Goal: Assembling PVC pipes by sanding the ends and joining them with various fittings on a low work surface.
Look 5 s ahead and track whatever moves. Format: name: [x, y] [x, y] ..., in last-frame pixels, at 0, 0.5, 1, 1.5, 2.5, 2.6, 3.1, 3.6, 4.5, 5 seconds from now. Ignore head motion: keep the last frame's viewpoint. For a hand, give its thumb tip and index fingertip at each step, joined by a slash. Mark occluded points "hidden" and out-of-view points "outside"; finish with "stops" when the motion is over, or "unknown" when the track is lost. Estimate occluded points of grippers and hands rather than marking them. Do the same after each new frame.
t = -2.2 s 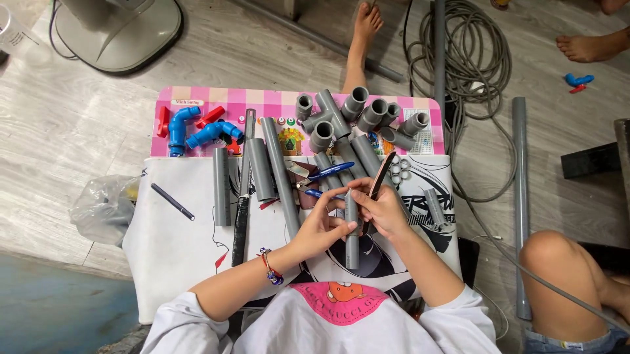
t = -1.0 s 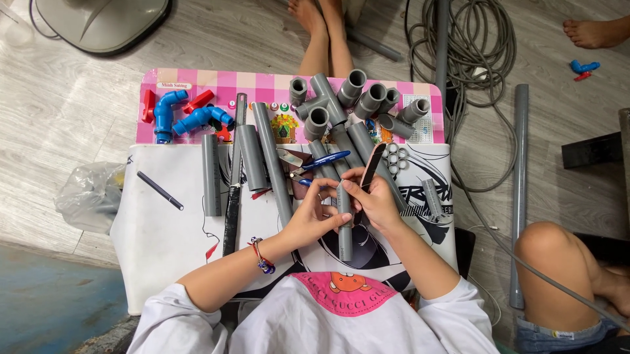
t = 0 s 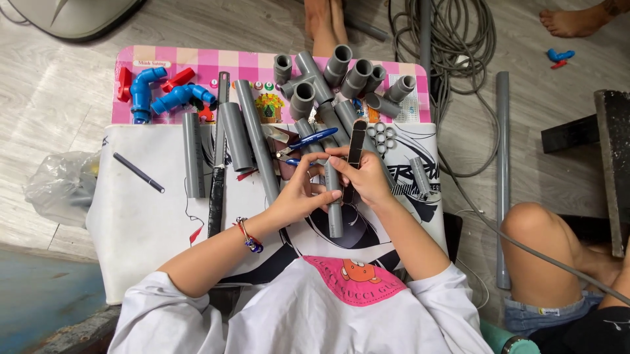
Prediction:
short grey PVC pipe: [334, 200] [334, 198] [328, 199] [309, 207] [304, 206] stops
left hand: [337, 193]/[330, 156] [339, 193]/[336, 154] [334, 182]/[341, 160] [326, 174]/[337, 176] [317, 168]/[325, 185] [316, 168]/[323, 182] [314, 167]/[317, 183] [315, 167]/[311, 185] [305, 171]/[300, 183] [307, 169]/[321, 169]
right hand: [330, 159]/[329, 151] [344, 144]/[331, 147] [343, 146]/[330, 150] [345, 146]/[333, 151] [344, 148]/[331, 155] [344, 147]/[331, 155] [343, 148]/[330, 155] [342, 149]/[330, 157] stops

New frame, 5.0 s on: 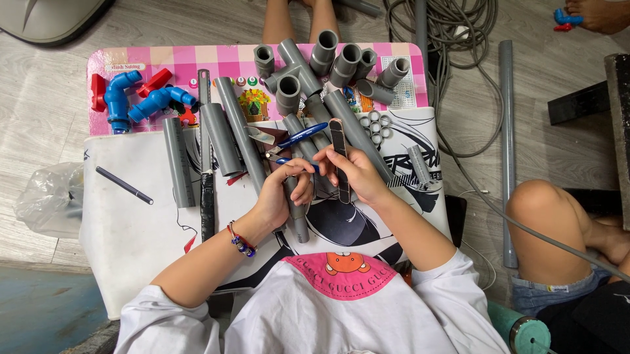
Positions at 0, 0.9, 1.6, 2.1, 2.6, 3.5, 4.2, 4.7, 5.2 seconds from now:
short grey PVC pipe: [296, 207] [296, 208] [290, 201] [238, 183] [88, 273] [33, 301] [137, 257] [255, 205] [305, 167]
black nail file: [341, 161] [339, 162] [392, 128] [382, 132] stops
left hand: [297, 171]/[311, 170] [293, 166]/[305, 167] [303, 165]/[310, 168] [228, 152]/[225, 159] outside/[42, 291] [37, 304]/[31, 327] unknown
right hand: [330, 151]/[318, 157] [328, 152]/[316, 159] [379, 119]/[381, 102] [415, 288]/[404, 282] [411, 280]/[407, 277] [400, 269]/[398, 264] [436, 274]/[435, 277] [389, 198]/[382, 179] [314, 185]/[306, 159]

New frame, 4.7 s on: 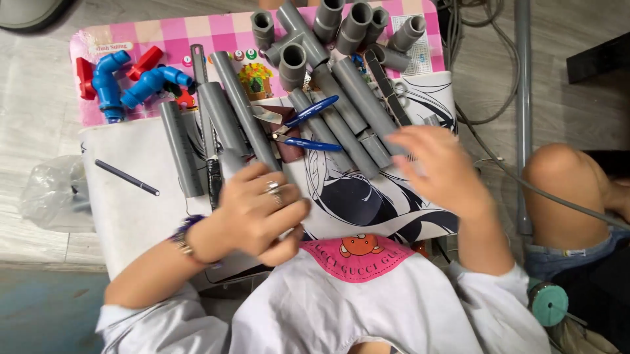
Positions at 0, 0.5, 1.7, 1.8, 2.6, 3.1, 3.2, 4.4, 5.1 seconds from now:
short grey PVC pipe: [251, 187] [303, 135] [389, 98] [379, 86] [342, 135] [368, 139] [366, 143] [346, 135] [343, 135]
reddish-brown sandpaper: [286, 136] hidden [288, 132] [303, 141] [280, 129] [277, 140] [278, 141] [279, 141] [276, 147]
left hand: [301, 224]/[303, 213] [267, 132]/[276, 109] [265, 140]/[271, 136] [267, 137]/[265, 139] [278, 139]/[283, 115] [280, 141]/[282, 129] [281, 142]/[283, 132] [286, 149]/[281, 134] [286, 147]/[290, 130]
right hand: [399, 161]/[390, 141] [315, 154]/[304, 126] [427, 86]/[393, 77] [418, 106]/[382, 88] [349, 172]/[342, 155] [392, 147]/[378, 132] [386, 149]/[373, 137] [358, 144]/[356, 124] [343, 143]/[343, 116]

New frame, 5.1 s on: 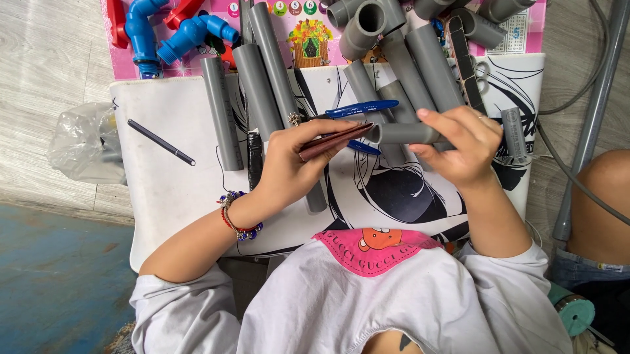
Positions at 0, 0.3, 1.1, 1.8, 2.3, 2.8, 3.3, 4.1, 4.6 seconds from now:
short grey PVC pipe: [413, 134] [419, 134] [413, 144] [411, 124] [403, 145] [399, 148] [395, 150] stops
reddish-brown sandpaper: [336, 142] [338, 146] [341, 155] [333, 134] [360, 145] [360, 147] [361, 139] [356, 145] [353, 147]
left hand: [345, 141]/[356, 124] [342, 143]/[358, 134] [346, 145]/[365, 149] [337, 131]/[351, 110] [359, 166]/[384, 149] [357, 161]/[375, 143] [355, 156]/[373, 140] [353, 151]/[367, 138] [352, 148]/[365, 135]
right hand: [412, 145]/[418, 109] [411, 144]/[420, 111] [406, 151]/[416, 128] [401, 132]/[423, 117] [387, 146]/[401, 126] [386, 146]/[399, 130] [385, 146]/[395, 131] [383, 151]/[396, 131] [382, 153]/[394, 131]

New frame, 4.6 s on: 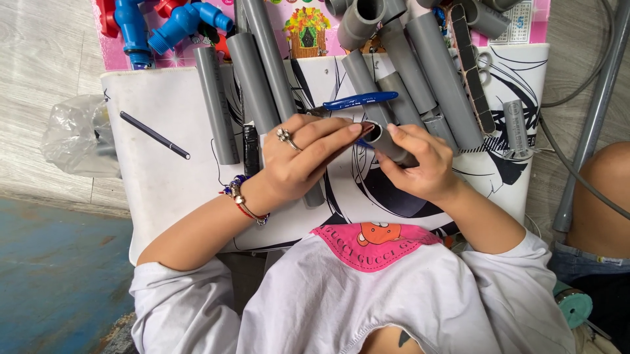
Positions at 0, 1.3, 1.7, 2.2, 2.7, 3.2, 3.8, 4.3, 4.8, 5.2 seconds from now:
short grey PVC pipe: [391, 146] [388, 117] [377, 135] [376, 135] [378, 138] [378, 132] [385, 138] [387, 147] [384, 131] [394, 117]
reddish-brown sandpaper: [349, 141] [334, 151] [330, 144] [331, 143] [334, 141] [342, 151] [338, 143] [347, 152] [354, 158] [354, 156]
left hand: [348, 142]/[362, 128] [342, 147]/[347, 141] [342, 144]/[347, 136] [334, 152]/[350, 136] [325, 161]/[350, 138] [330, 171]/[357, 150] [334, 162]/[356, 140] [341, 166]/[360, 153] [354, 174]/[366, 174] [356, 171]/[363, 169]
right hand: [379, 146]/[392, 124] [371, 127]/[385, 99] [366, 143]/[370, 113] [370, 141]/[370, 112] [375, 145]/[367, 122] [382, 140]/[371, 118] [366, 144]/[378, 120] [373, 149]/[379, 121] [389, 142]/[374, 111] [403, 130]/[386, 102]

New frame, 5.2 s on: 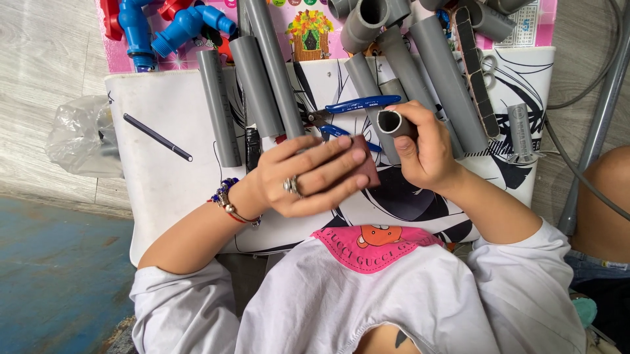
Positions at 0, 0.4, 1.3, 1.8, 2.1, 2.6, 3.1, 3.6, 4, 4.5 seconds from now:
short grey PVC pipe: [396, 125] [397, 125] [392, 147] [392, 143] [393, 142] [394, 143] [387, 134] [388, 134] [391, 139] [398, 122]
reddish-brown sandpaper: [354, 165] [352, 156] [353, 142] [354, 139] [357, 149] [352, 136] [350, 131] [346, 140] [356, 148] [275, 112]
left hand: [357, 181]/[363, 178] [357, 168]/[363, 164] [350, 153]/[360, 141] [351, 146]/[360, 138] [356, 156]/[367, 148] [351, 152]/[362, 143] [347, 151]/[360, 137] [342, 153]/[360, 133] [347, 156]/[357, 143] [284, 104]/[276, 83]
right hand: [405, 138]/[387, 110] [391, 138]/[391, 107] [375, 152]/[387, 127] [377, 149]/[387, 123] [377, 145]/[386, 123] [375, 149]/[385, 123] [373, 141]/[383, 119] [375, 131]/[383, 116] [380, 138]/[383, 121] [395, 133]/[393, 105]

